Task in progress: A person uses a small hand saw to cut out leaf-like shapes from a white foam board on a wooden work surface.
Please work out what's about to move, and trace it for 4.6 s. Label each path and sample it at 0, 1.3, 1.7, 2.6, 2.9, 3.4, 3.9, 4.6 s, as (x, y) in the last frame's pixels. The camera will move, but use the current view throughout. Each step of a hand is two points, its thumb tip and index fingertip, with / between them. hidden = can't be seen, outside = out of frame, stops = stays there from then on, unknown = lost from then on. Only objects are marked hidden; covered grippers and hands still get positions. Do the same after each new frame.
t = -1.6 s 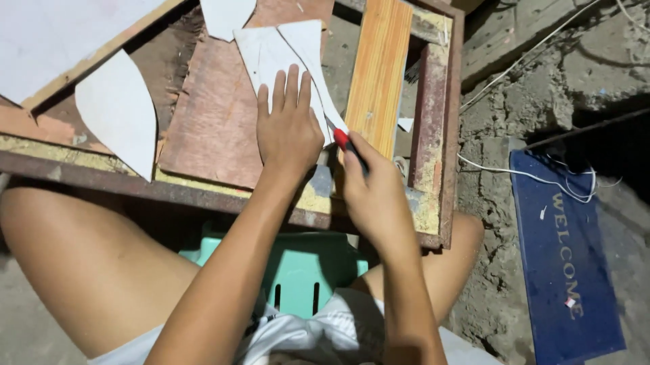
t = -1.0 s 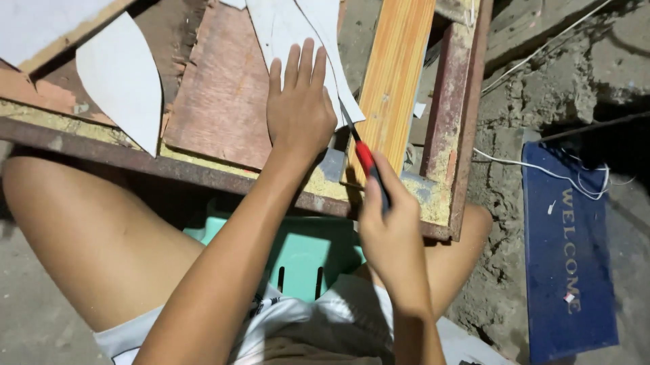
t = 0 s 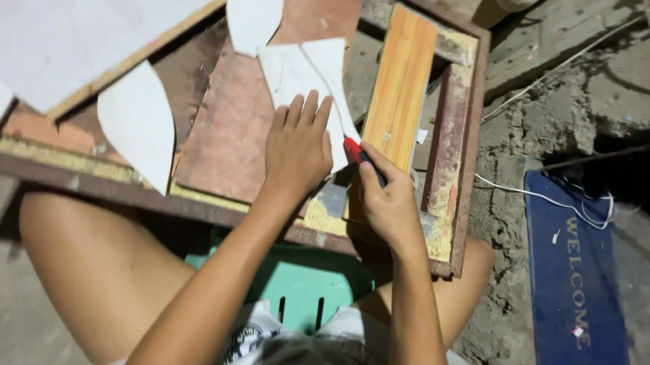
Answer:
hand saw with red and black handle: (351, 147) (350, 153) (383, 214) (351, 158) (365, 183) (345, 162) (388, 224) (351, 169)
left hand: (327, 132)/(329, 98) (325, 125)/(315, 83) stops
right hand: (360, 171)/(356, 148) (358, 167)/(356, 147) (399, 250)/(397, 210) (359, 174)/(359, 154) (377, 211)/(375, 179) (356, 181)/(351, 159) (403, 267)/(403, 226) (358, 189)/(362, 166)

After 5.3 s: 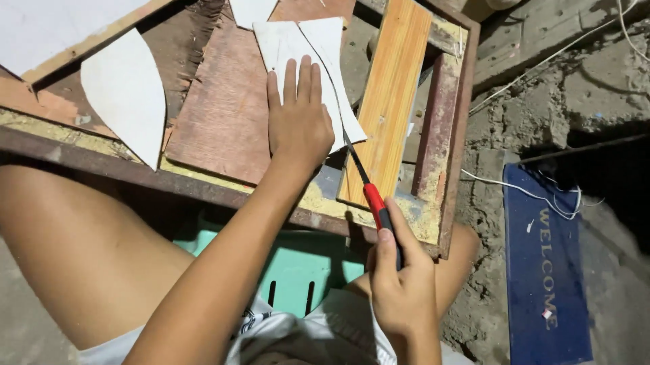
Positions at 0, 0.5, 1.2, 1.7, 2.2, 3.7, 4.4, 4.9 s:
hand saw with red and black handle: (371, 191) (354, 155) (356, 227) (392, 236) (460, 281) (391, 193) (360, 131) (404, 145)
white board piece with curved edge and flat ends: (300, 81) (297, 80) (304, 86) (308, 90) (311, 91) (303, 164) (307, 148) (283, 150)
thin tan strip: hidden hidden hidden hidden hidden hidden (343, 174) (326, 188)
left hand: (325, 105)/(315, 64) (320, 107)/(312, 61) (324, 107)/(317, 65) (314, 100)/(303, 58) (351, 112)/(285, 46) (322, 132)/(339, 163) (300, 109)/(300, 122) (270, 100)/(314, 134)
right hand: (384, 234)/(391, 198) (363, 179)/(361, 155) (374, 271)/(376, 232) (418, 282)/(413, 250) (527, 349)/(506, 306) (393, 232)/(399, 219) (338, 176)/(339, 163) (361, 180)/(364, 185)

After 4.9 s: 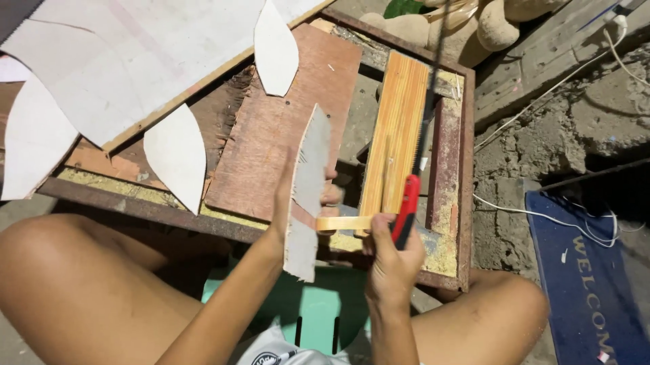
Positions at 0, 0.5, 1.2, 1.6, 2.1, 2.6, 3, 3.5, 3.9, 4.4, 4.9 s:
hand saw with red and black handle: (412, 182) (533, 214) (346, 182) (349, 183) (357, 169) (426, 143) (366, 171) (378, 163) (387, 166) (400, 165) (406, 164)
white board piece with curved edge and flat ends: (307, 193) (278, 185) (322, 201) (323, 200) (327, 198) (294, 179) (317, 181) (348, 174) (338, 172) (339, 169) (333, 154)
thin tan strip: (345, 223) (440, 221) hidden hidden hidden hidden hidden hidden hidden hidden hidden
left hand: (296, 152)/(333, 178) (239, 142)/(311, 164) (343, 176)/(332, 184) (353, 176)/(332, 188) (374, 164)/(351, 181) (279, 125)/(341, 159) (303, 142)/(327, 162) (335, 150)/(330, 150) (320, 159)/(328, 146) (314, 159)/(320, 143) (309, 154)/(310, 135)
right hand: (376, 215)/(379, 219) (473, 230)/(475, 235) (332, 227)/(335, 217) (337, 222)/(337, 217) (343, 209)/(345, 201) (393, 182)/(403, 178) (369, 203)/(363, 203) (373, 201)/(365, 199) (371, 200)/(369, 199) (388, 195)/(383, 192) (381, 199)/(385, 190)

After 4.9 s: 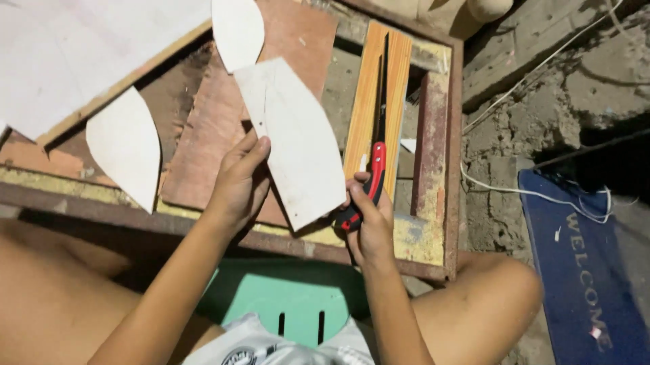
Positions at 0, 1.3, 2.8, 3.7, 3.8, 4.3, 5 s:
hand saw with red and black handle: (379, 150) (395, 147) (348, 186) (329, 182) (330, 180) (326, 179) (328, 165)
white board piece with curved edge and flat ends: (297, 142) (312, 168) (343, 169) stops
left hand: (267, 142)/(271, 122) (299, 165)/(276, 140) (320, 140)/(313, 106) (315, 135)/(318, 107) (316, 135)/(317, 107) stops
right hand: (352, 189)/(357, 179) (376, 173)/(395, 173) (347, 221)/(360, 188) (320, 222)/(340, 184) (322, 221)/(342, 185) (318, 220)/(331, 180) (321, 201)/(333, 164)

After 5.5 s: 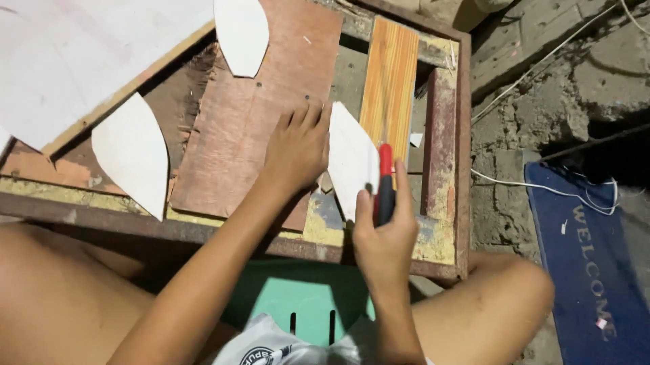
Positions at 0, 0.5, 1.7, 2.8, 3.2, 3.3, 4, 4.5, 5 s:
hand saw with red and black handle: (385, 152) (434, 168) (429, 159) (462, 209) (395, 194) (390, 191) (402, 192) (406, 182) (410, 183)
white board piece with curved edge and flat ends: (353, 159) (356, 173) (356, 173) (369, 186) (365, 175) (365, 176) (362, 180) (365, 173) (369, 174)
reddish-brown plywood board: (257, 109) (257, 109) (278, 119) stops
orange wood-grain plank: (386, 117) (386, 117) (408, 137) (398, 137) stops
left hand: (327, 137)/(330, 107) (249, 124)/(201, 86) (251, 159)/(212, 134) (359, 198)/(367, 113) (362, 172)/(344, 108) (362, 170)/(342, 111) (358, 171)/(334, 116) (356, 164)/(328, 112) (341, 147)/(341, 128)
right hand: (367, 196)/(396, 160) (423, 200)/(437, 190) (415, 184)/(431, 179) (446, 246)/(474, 229) (392, 237)/(407, 205) (388, 231)/(400, 200) (400, 234)/(410, 202) (373, 231)/(410, 186) (398, 223)/(416, 188)

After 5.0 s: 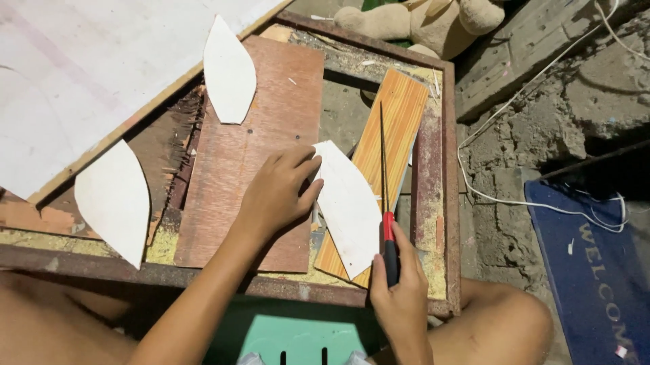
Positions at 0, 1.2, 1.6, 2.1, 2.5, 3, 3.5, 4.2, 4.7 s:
hand saw with red and black handle: (388, 218) (344, 240) (350, 234) (328, 222) (350, 214) (350, 214) (350, 212) (333, 167) (373, 153)
white board piece with curved edge and flat ends: (348, 208) (352, 206) (352, 203) (359, 204) (359, 197) (359, 195) (358, 193) (342, 177) (357, 188)
left hand: (319, 182)/(319, 163) (324, 196)/(320, 159) (320, 193)/(320, 160) (316, 189)/(320, 158) stops
right hand: (377, 259)/(395, 223) (341, 281)/(357, 241) (350, 275)/(362, 230) (325, 263)/(331, 216) (354, 250)/(357, 210) (353, 252)/(360, 213) (357, 246)/(354, 206) (335, 186)/(337, 161) (386, 200)/(390, 169)

